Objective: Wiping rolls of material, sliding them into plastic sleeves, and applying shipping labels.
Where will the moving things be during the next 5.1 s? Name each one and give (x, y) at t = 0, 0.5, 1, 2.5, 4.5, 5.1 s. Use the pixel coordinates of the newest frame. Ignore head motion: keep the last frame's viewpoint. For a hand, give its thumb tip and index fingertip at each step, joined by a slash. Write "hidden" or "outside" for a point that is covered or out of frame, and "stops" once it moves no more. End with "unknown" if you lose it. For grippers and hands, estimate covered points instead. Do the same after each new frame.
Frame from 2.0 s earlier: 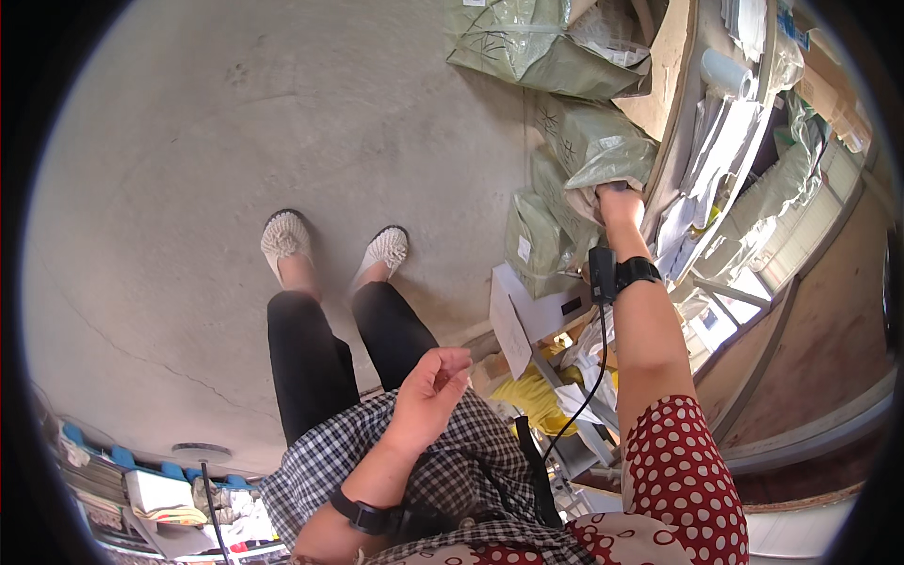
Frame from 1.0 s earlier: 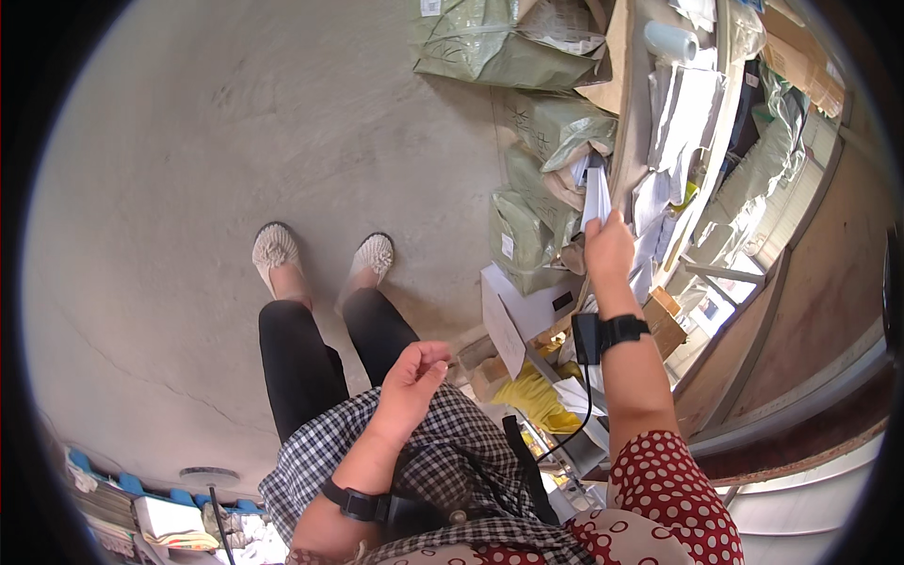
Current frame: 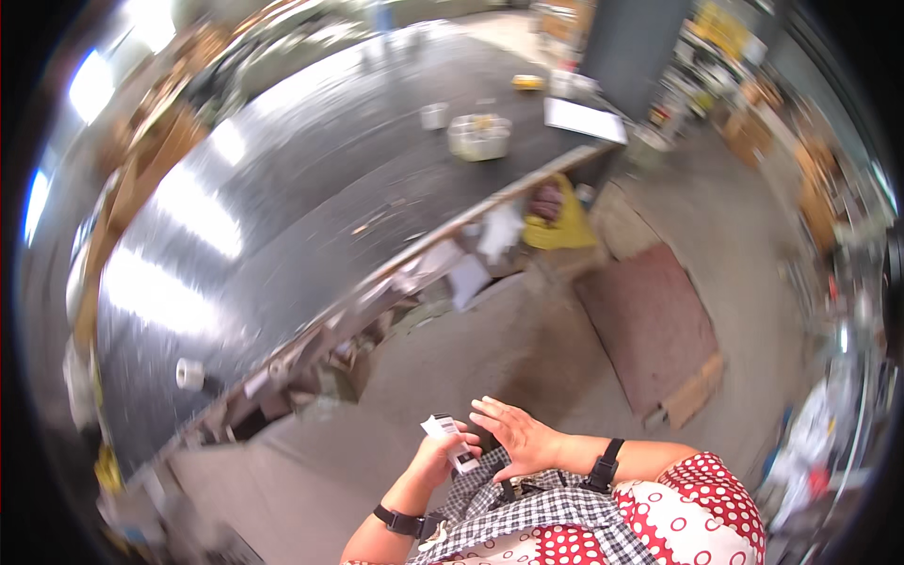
stack of black-and-white product labels: (449, 441) (699, 426) (790, 403) (804, 210) (775, 105) (763, 81)
left hand: (462, 438)/(465, 428) (703, 436)/(702, 429) (788, 419)/(784, 421) (808, 219)/(806, 218) (779, 109)/(778, 109) (766, 86)/(765, 86)
right hand: (496, 474)/(476, 414) (682, 457)/(715, 403) (779, 418)/(804, 391) (807, 319)/(806, 319) (793, 147)/(793, 147) (765, 80)/(763, 77)

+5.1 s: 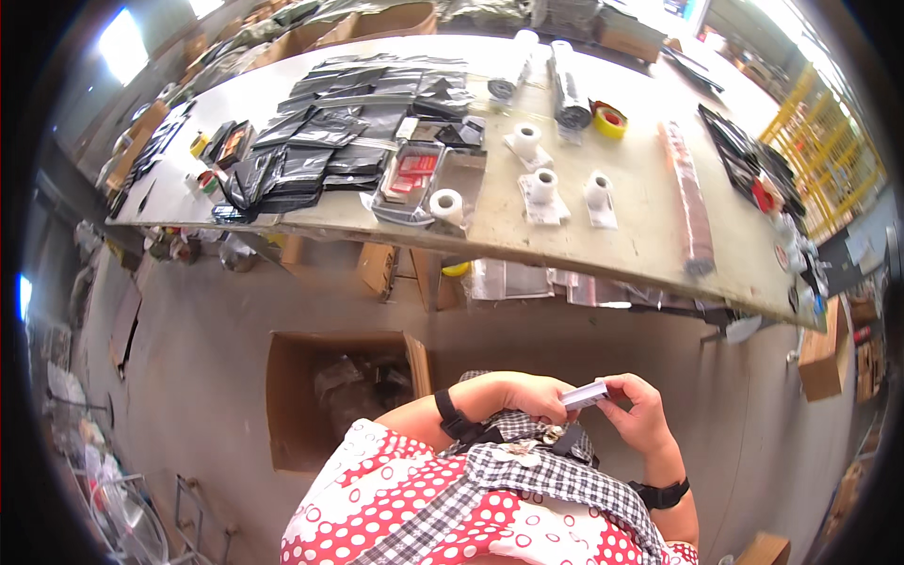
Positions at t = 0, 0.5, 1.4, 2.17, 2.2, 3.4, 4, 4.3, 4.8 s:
stack of black-and-white product labels: (583, 395) (526, 267) (463, 195) (474, 188) (474, 187) (474, 194) (415, 178) (399, 189) (408, 178)
bundle of red cards: (417, 165) (417, 165) (422, 157) (424, 159) (425, 159) (426, 146) (417, 157) stops
left hand: (559, 424)/(567, 421) (529, 301)/(539, 298) (428, 199)/(430, 168) (416, 187)/(424, 161) (416, 187)/(425, 162) (412, 158)/(417, 153) (379, 160)/(376, 156) (386, 216)/(388, 209) (404, 219)/(403, 215)
right hand: (598, 406)/(601, 379) (548, 262)/(522, 242) (493, 199)/(479, 181) (503, 197)/(491, 180) (503, 197)/(491, 179) (501, 199)/(492, 182) (445, 188)/(430, 170) (429, 197)/(415, 188) (433, 182)/(424, 169)

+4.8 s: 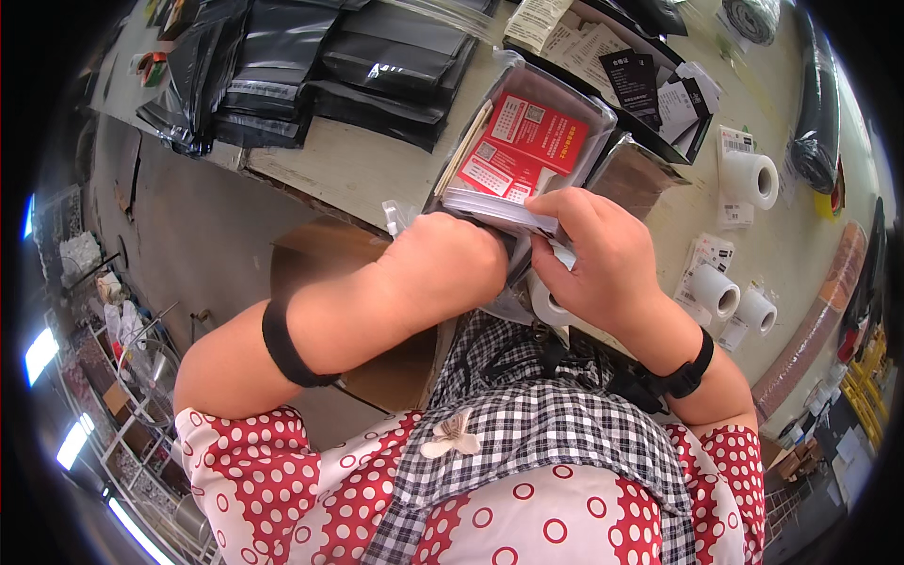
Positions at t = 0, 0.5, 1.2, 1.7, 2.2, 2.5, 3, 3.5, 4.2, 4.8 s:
stack of black-and-white product labels: (500, 213) (465, 237) (478, 246) (475, 241) (485, 277) hidden hidden hidden hidden hidden
single black-and-white product label: hidden hidden hidden hidden (528, 353) (683, 389) (743, 432) (775, 417) (771, 406) (769, 402)
left hand: (470, 258)/(471, 256) (446, 285)/(448, 284) (452, 260)/(458, 224) (468, 262)/(469, 255) (498, 336)/(478, 322) (659, 405)/(666, 373) (726, 441)/(726, 435) (756, 433)/(754, 427) (769, 407)/(769, 404) (767, 404)/(766, 402)
right hand: (549, 241)/(543, 211) (513, 275)/(497, 249) (512, 288)/(520, 225) (521, 295)/(534, 244) (558, 395)/(569, 350) (686, 410)/(686, 401) (736, 449)/(735, 442) (767, 433)/(768, 427) (775, 413)/(776, 408) (775, 405)/(771, 402)

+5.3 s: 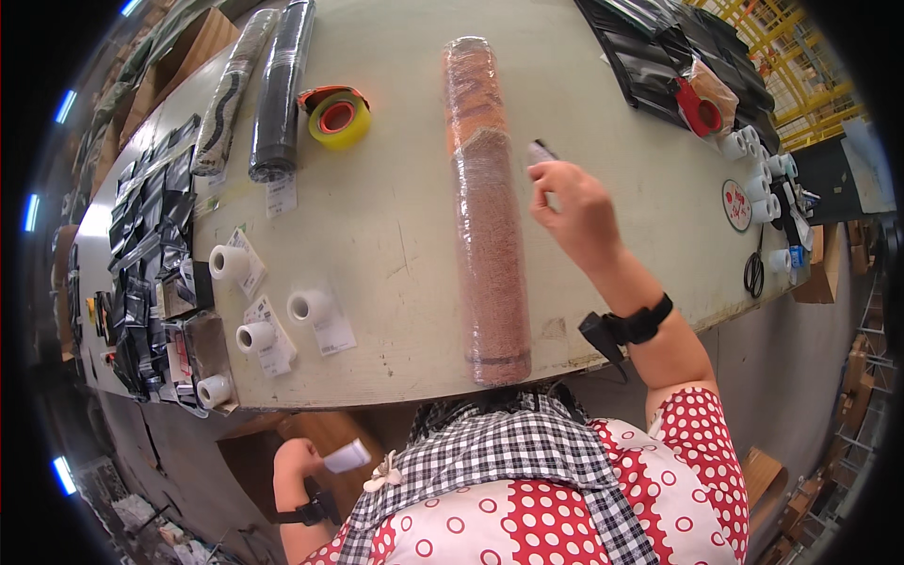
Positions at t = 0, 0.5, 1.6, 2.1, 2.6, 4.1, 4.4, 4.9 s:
single black-and-white product label: (542, 155) hidden (567, 149) (567, 149) (567, 149) (567, 149) (624, 234) (683, 366)
rolled orange-brown mat in clear wrap: (487, 209) (487, 209) (472, 183) (474, 178) (467, 182) (548, 155) (579, 181) (636, 301)
red tape dispenser: (699, 109) (699, 109) (697, 117) (719, 190) hidden (719, 202) stops
long dark gray plastic mailer sleeve: hidden hidden (665, 48) (665, 48) (647, 53) (468, 165) (459, 190) (479, 196)
left hand: (316, 464)/(314, 465) (413, 375)/(411, 353) (512, 359)/(438, 306) (524, 351)/(441, 300) (522, 360)/(448, 307) (484, 281)/(475, 242) (504, 276)/(478, 233) (519, 310)/(494, 260)
right hand: (538, 187)/(545, 188) (459, 183)/(488, 128) (644, 82)/(645, 79) (699, 207)/(709, 193) (644, 75)/(641, 75) (556, 251)/(601, 191) (617, 288)/(620, 234) (667, 406)/(643, 362)

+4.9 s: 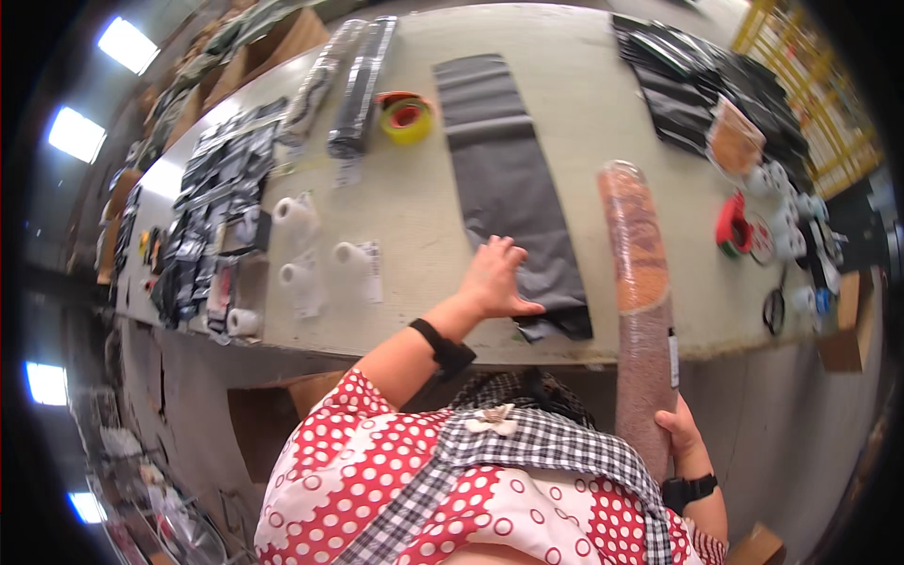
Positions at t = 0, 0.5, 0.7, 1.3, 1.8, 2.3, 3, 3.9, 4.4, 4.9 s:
single black-and-white product label: (674, 359) (643, 464) (638, 457) (625, 429) (558, 298) (529, 305) hidden hidden hidden hidden
rolled orange-brown mat in clear wrap: (644, 314) (576, 384) (578, 394) (585, 383) (534, 281) (520, 271) (520, 271) hidden hidden hidden
long dark gray plastic mailer sleeve: (508, 191) (516, 180) (527, 186) (530, 169) (516, 85) (499, 87) (534, 186) (545, 250) (545, 250) (554, 276)
left hand: (536, 308)/(520, 260) (517, 291)/(516, 277) (522, 290)/(528, 279) (505, 262)/(499, 257) (477, 170)/(467, 168) (480, 171)/(476, 172) (497, 315)/(499, 305) (497, 378)/(499, 372) (504, 341)/(516, 340) (507, 398)/(507, 391)
right hand: (661, 416)/(646, 377) (635, 511)/(634, 461) (632, 508)/(629, 464) (620, 484)/(620, 440) (548, 351)/(555, 321) (545, 164)/(560, 158) (558, 325)/(565, 319) (509, 380)/(510, 373) (623, 366)/(622, 350) (588, 387)/(595, 383)

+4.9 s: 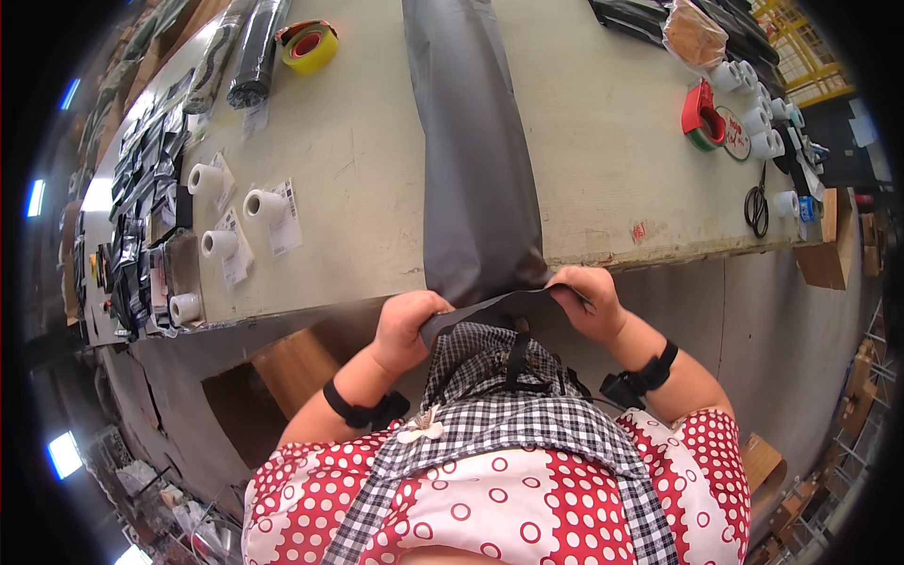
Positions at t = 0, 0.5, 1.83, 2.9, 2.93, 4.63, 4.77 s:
long dark gray plastic mailer sleeve: (476, 162) (477, 194) (458, 111) stops
small white tape roll: (263, 206) (263, 206) (269, 201) (260, 184) stops
white barcode shipping label: (282, 225) (282, 225) (287, 241) (424, 209) (428, 210) (416, 207) (414, 207)
left hand: (451, 320)/(449, 313) (448, 318)/(458, 334) (366, 284)/(324, 255) (406, 284)/(402, 272) (406, 284)/(404, 273) (399, 288)/(402, 284) (398, 288)/(401, 283)
right hand: (547, 293)/(554, 287) (547, 298)/(543, 316) (295, 215)/(270, 194) (444, 236)/(438, 213) (447, 239)/(440, 215) (443, 235)/(469, 142) (443, 237)/(461, 139)

